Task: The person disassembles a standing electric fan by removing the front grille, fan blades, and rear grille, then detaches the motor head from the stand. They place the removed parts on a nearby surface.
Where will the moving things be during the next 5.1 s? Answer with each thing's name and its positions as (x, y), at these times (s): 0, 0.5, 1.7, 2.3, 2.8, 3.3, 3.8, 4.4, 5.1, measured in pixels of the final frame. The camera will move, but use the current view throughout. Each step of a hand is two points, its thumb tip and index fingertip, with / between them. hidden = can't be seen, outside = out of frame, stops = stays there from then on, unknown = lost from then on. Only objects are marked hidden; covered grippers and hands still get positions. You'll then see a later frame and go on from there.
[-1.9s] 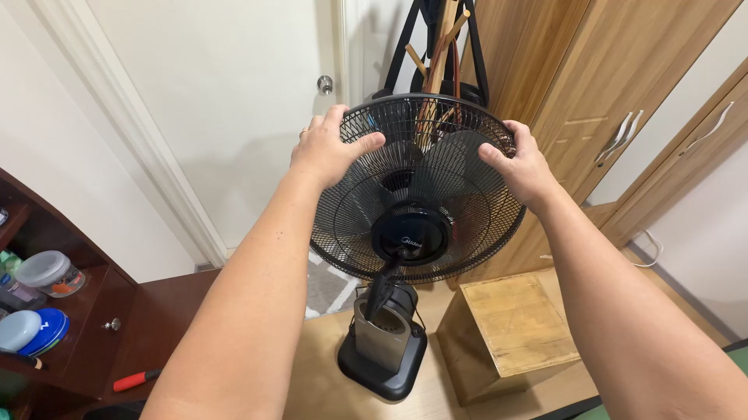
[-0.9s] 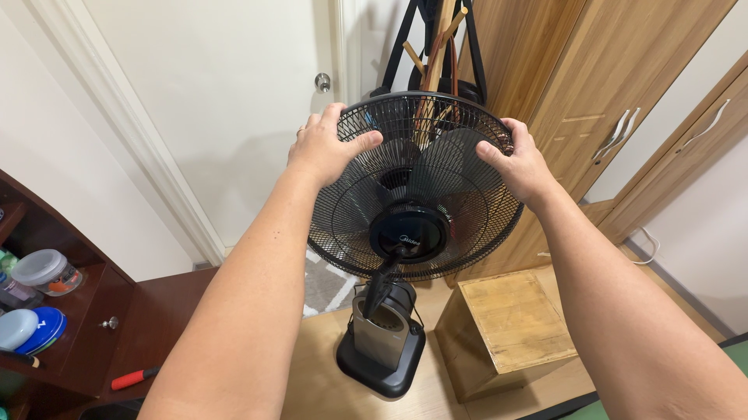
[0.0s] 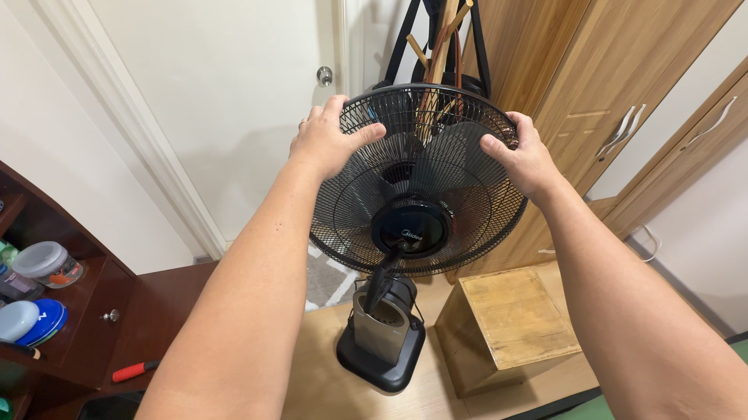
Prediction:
left hand: (389, 130)/(347, 101) (390, 131)/(347, 102) (332, 257)/(299, 231) (300, 341)/(300, 334) (379, 286)/(369, 276) (384, 283)/(376, 277) (391, 273)/(380, 281) (400, 276)/(386, 280) (392, 282)/(383, 282)
right hand: (481, 139)/(506, 116) (481, 139)/(506, 115) (484, 146)/(505, 118) (433, 233)/(442, 231) (400, 275)/(397, 279) (378, 264)/(395, 282) (376, 263)/(394, 283) (428, 137)/(456, 94) (417, 107)/(442, 86)

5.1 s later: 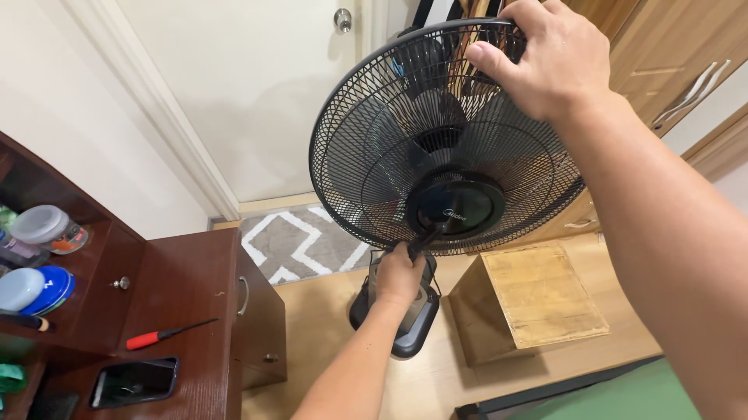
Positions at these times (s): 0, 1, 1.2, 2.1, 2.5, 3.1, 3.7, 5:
black flexible hose: (418, 245) (419, 248) (417, 248) (425, 252) (422, 255) (419, 262) (395, 278) (375, 299)
left hand: (421, 253)/(411, 252) (416, 259)/(412, 255) (416, 261)/(415, 255) (437, 264)/(432, 273) (423, 262)/(417, 261) (424, 288)/(420, 290) (401, 317)/(395, 306) outside
right hand: (477, 54)/(509, 27) (469, 59)/(504, 29) (470, 57)/(504, 29) (471, 65)/(501, 36) (479, 66)/(506, 34) (481, 66)/(506, 40) (476, 61)/(499, 27) (470, 59)/(494, 16)

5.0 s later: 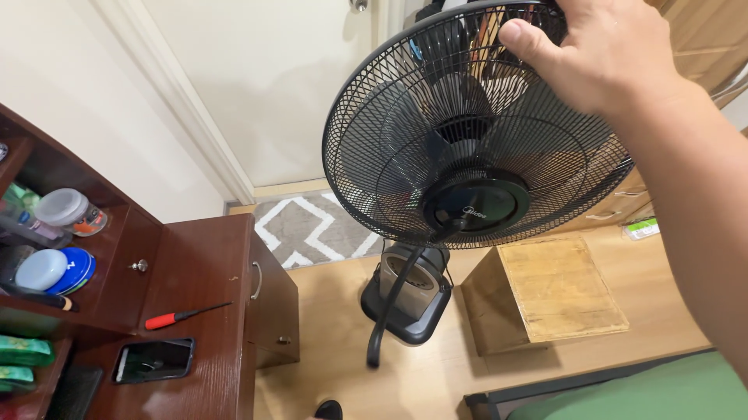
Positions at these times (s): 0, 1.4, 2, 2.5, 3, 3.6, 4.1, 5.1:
red-handled screwdriver: (180, 316) hidden (435, 283) (470, 256) (465, 241) (465, 236) (465, 240) (459, 242)
left hand: (330, 418)/(339, 406) (268, 262)/(274, 250) (400, 268)/(399, 267) (401, 234)/(401, 231) (405, 224)/(407, 223) stops
right hand: (513, 34)/outside (410, 168)/(426, 108) (455, 284)/(452, 277) (481, 253)/(482, 248) (476, 237)/(476, 233) (474, 231)/(474, 228) (477, 233)/(469, 234) (469, 233)/(461, 237)

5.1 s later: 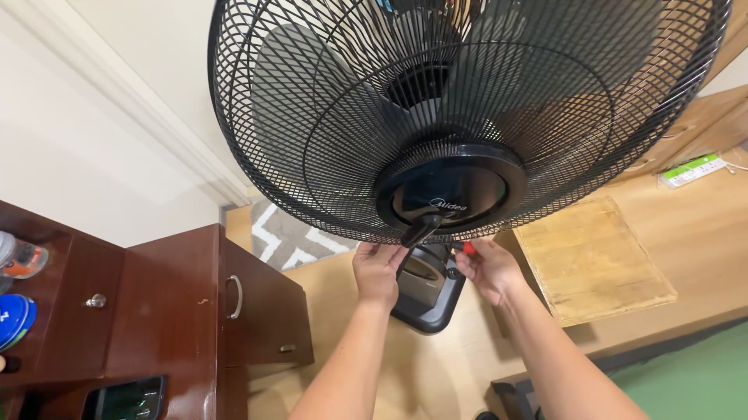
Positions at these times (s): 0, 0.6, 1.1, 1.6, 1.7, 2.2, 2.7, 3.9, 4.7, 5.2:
left hand: (393, 240)/(390, 233) (391, 240)/(389, 232) (388, 238)/(389, 234) (387, 239)/(390, 236) (388, 239)/(391, 236) (388, 238)/(391, 233) (387, 240)/(391, 237) (378, 239)/(382, 234) stops
right hand: (477, 239)/(467, 244) (475, 235)/(468, 238) (478, 240)/(471, 249) (484, 238)/(478, 255) (481, 257)/(475, 261) (475, 240)/(471, 246) (476, 258)/(465, 245) (475, 236)/(472, 252) (463, 243)/(466, 250) (474, 240)/(464, 254)

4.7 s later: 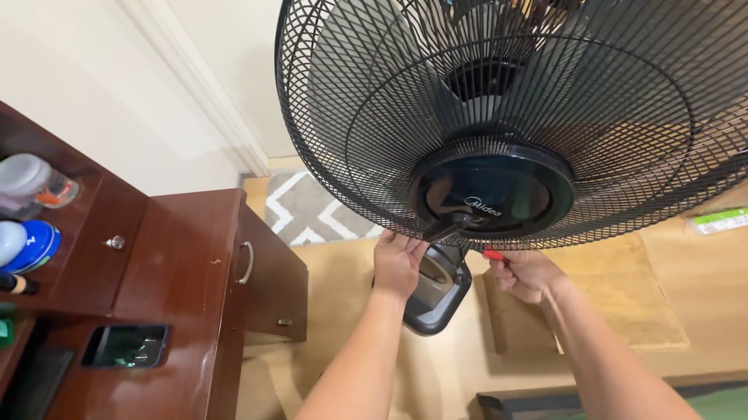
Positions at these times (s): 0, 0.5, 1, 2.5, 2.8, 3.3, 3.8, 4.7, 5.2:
left hand: (404, 223)/(411, 217) (405, 224)/(409, 222) (407, 227)/(410, 224) (351, 196)/(334, 163) (355, 194)/(335, 164) (357, 197)/(335, 165) (356, 197)/(335, 166) (357, 198)/(335, 168) (360, 202)/(335, 170)
right hand: (491, 247)/(492, 254) (502, 245)/(490, 258) (497, 242)/(499, 245) (508, 233)/(499, 256) (501, 234)/(500, 240) (511, 242)/(502, 247) (511, 235)/(502, 260) (505, 240)/(499, 242) (504, 258)/(498, 253)

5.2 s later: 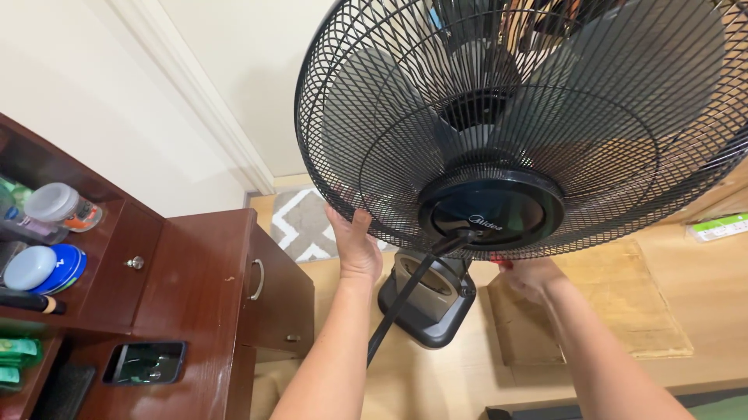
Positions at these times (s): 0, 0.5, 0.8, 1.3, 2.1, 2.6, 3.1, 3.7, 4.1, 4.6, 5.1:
red-handled screwdriver: (498, 260) (490, 266) (495, 263) (497, 281) (232, 284) (167, 318) (176, 323) stops
black standing fan with wire grille: (504, 131) (503, 135) (505, 135) (518, 126) (419, 187) (387, 218) (523, 159) (503, 149) (504, 146) (503, 145) (498, 170)
left hand: (362, 214)/(338, 185) (363, 215)/(340, 187) (365, 216)/(341, 187) (380, 212)/(349, 188) (408, 243)/(370, 202) (394, 248)/(373, 223) (369, 230)/(345, 192) (370, 192)/(335, 165) (370, 190)/(338, 167) (365, 188)/(337, 168) (327, 207)/(346, 194)
right hand: (502, 266)/(495, 261) (504, 246)/(499, 272) (502, 253)/(495, 260) (509, 278)/(505, 281) (248, 296)/(253, 287) (191, 336)/(188, 311) (608, 308)/(603, 330) (667, 195)/(694, 159) (677, 200)/(699, 170) (672, 198)/(688, 175) (693, 216)/(632, 191)

